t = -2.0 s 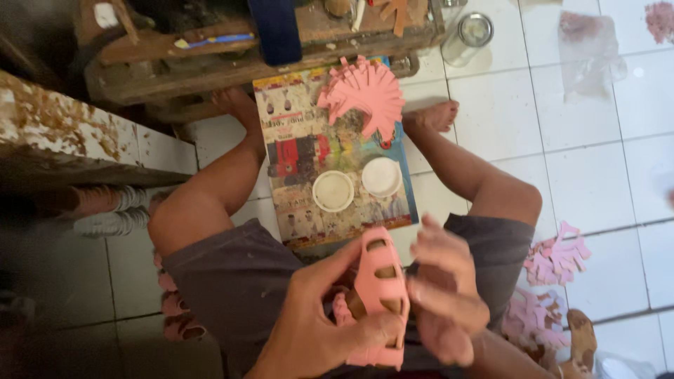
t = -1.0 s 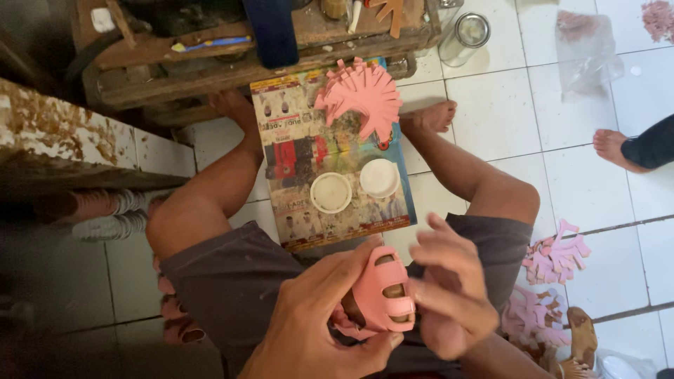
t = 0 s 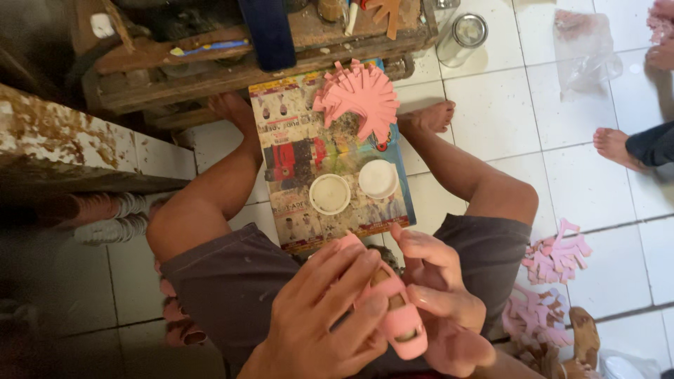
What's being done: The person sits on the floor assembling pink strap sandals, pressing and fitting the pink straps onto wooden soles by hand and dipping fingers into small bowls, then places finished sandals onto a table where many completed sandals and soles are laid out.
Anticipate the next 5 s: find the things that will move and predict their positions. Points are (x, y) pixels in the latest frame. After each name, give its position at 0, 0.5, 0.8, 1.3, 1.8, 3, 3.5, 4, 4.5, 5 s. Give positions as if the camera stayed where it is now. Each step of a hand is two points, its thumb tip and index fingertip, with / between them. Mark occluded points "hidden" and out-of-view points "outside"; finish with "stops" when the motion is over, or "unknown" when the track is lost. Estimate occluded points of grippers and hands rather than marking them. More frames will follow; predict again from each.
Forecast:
pink strap sandal on a wooden last: (388, 300) (379, 297) (369, 292) (288, 252) (282, 262) (350, 273) (347, 306) (284, 297) outside outside
left hand: (387, 306)/(386, 283) (388, 308)/(373, 293) (380, 303)/(365, 289) (311, 271)/(303, 256) (231, 239)/(284, 215) (314, 243)/(339, 258) (314, 271)/(350, 269) (213, 290)/(267, 240) outside outside
right hand: (500, 355)/(420, 297) (494, 350)/(418, 292) (492, 355)/(428, 309) (364, 228)/(355, 214) (350, 221)/(360, 209) (382, 371)/(369, 285) (379, 363)/(352, 261) (333, 367)/(366, 282) outside/(201, 317) outside

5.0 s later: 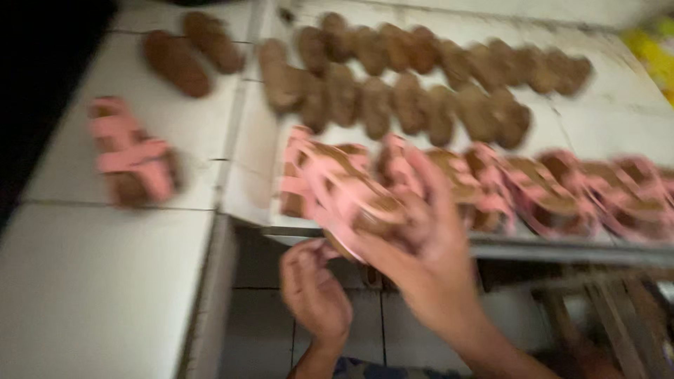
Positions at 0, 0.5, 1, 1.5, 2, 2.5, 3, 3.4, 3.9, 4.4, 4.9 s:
pink strap sandal on a wooden last: (350, 200) (155, 106) (180, 133) hidden hidden hidden hidden hidden hidden hidden hidden
pink strap sandal on a wooden last: (372, 272) (372, 272) (372, 272) (372, 272) (372, 266) (446, 284) outside outside outside outside outside
left hand: (302, 261)/(313, 245) (323, 288)/(316, 279) (428, 317)/(425, 322) (460, 281)/(456, 284) (458, 287)/(451, 286) (540, 313)/(541, 311) outside outside outside outside outside
right hand: (367, 245)/(411, 163) (178, 158)/(213, 50) (432, 230)/(483, 166) outside outside outside outside outside outside outside outside

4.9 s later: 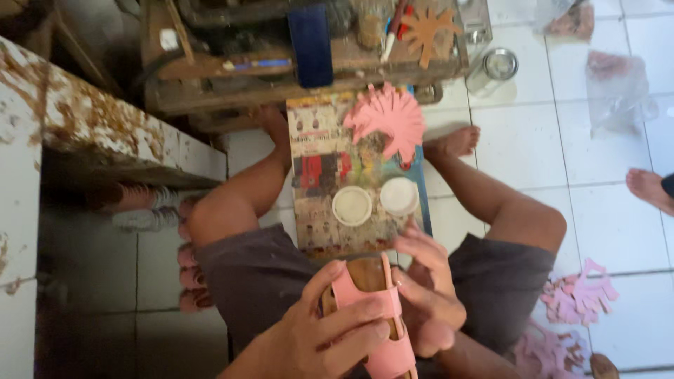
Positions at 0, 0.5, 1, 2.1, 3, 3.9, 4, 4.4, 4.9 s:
pink strap sandal on a wooden last: (373, 316) (373, 314) (368, 306) (368, 283) (328, 265) (368, 272) (376, 276) stops
left hand: (375, 336)/(382, 328) (374, 331)/(382, 329) (388, 335)/(384, 354) (378, 302)/(381, 305) (335, 269)/(322, 263) (371, 284)/(358, 240) (373, 286)/(364, 236) (373, 293)/(365, 231) (387, 301)/(373, 232)
right hand: (449, 335)/(396, 275) (444, 352)/(413, 312) outside/(402, 315) (461, 362)/(398, 310) (383, 252)/(368, 248) (389, 291)/(384, 267) (389, 278)/(379, 250) (445, 326)/(408, 277) (429, 299)/(398, 258)

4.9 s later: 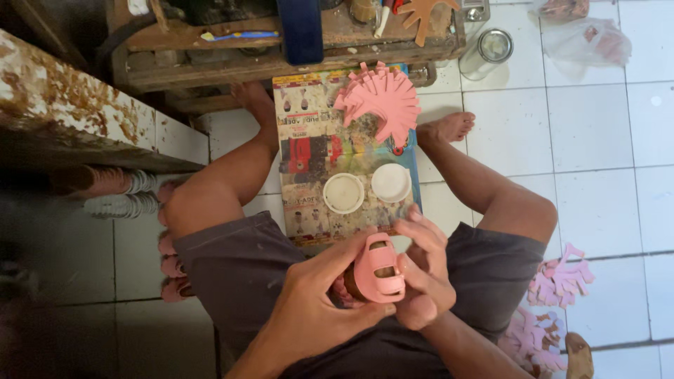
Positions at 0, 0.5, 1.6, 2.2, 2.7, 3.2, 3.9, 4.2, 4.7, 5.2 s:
pink strap sandal on a wooden last: (373, 274) (373, 296) (369, 284) (295, 257) (346, 263) (350, 268) (354, 267) (356, 266) (367, 279) (368, 277)
left hand: (387, 301)/(373, 229) (386, 318)/(386, 248) (368, 270)/(377, 246) (279, 242)/(297, 223) (344, 252)/(353, 221) (350, 255)/(360, 225) (353, 248)/(361, 225) (356, 249)/(362, 220) (359, 246)/(385, 260) (355, 243)/(387, 250)
right hand: (429, 299)/(397, 256) (395, 276)/(400, 253) (426, 305)/(389, 273) (346, 219)/(347, 200) (409, 262)/(370, 217) (394, 288)/(371, 247) (423, 374)/(385, 299) (435, 348)/(387, 285) outside/(391, 323) outside/(387, 315)

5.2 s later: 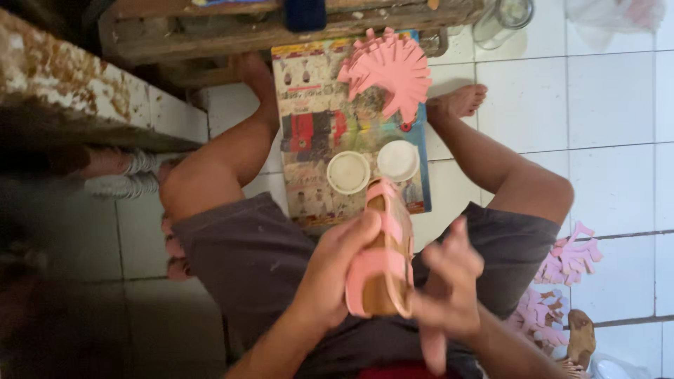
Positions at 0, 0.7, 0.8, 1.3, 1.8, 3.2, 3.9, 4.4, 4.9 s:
pink strap sandal on a wooden last: (381, 251) (389, 266) (389, 264) (395, 272) (397, 282) (416, 279) (425, 283) (422, 282) (298, 244)
left hand: (368, 215)/(401, 223) (399, 259)/(384, 200) (398, 259)/(383, 200) (399, 265)/(391, 208) (413, 282)/(401, 218) (432, 331)/(415, 226) (416, 307)/(433, 254) (412, 287)/(430, 277) (238, 221)/(296, 192)
right hand: (439, 364)/(402, 290) (467, 355)/(423, 275) (457, 331)/(418, 263) (463, 346)/(414, 275) (465, 329)/(423, 272) (503, 330)/(448, 271) (508, 334)/(454, 277) (517, 316)/(447, 274) (348, 197)/(348, 160)

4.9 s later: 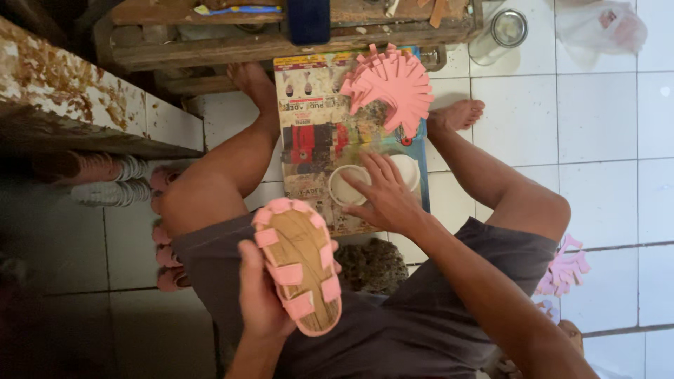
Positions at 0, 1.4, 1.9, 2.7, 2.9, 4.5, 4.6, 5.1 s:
pink strap sandal on a wooden last: (299, 265) (357, 238) (352, 288) (397, 322) (403, 325) (167, 193) outside outside
left hand: (238, 242)/(297, 210) (307, 227)/(344, 228) (317, 270)/(340, 276) (408, 349)/(399, 323) (409, 345)/(406, 337) (131, 225)/(120, 194) (43, 284)/(23, 269) outside
right hand: (348, 212)/(348, 175) (359, 373)/(364, 291) (380, 375)/(357, 283) (461, 365)/(427, 302) outside/(431, 320) (166, 169)/(158, 50) outside unknown

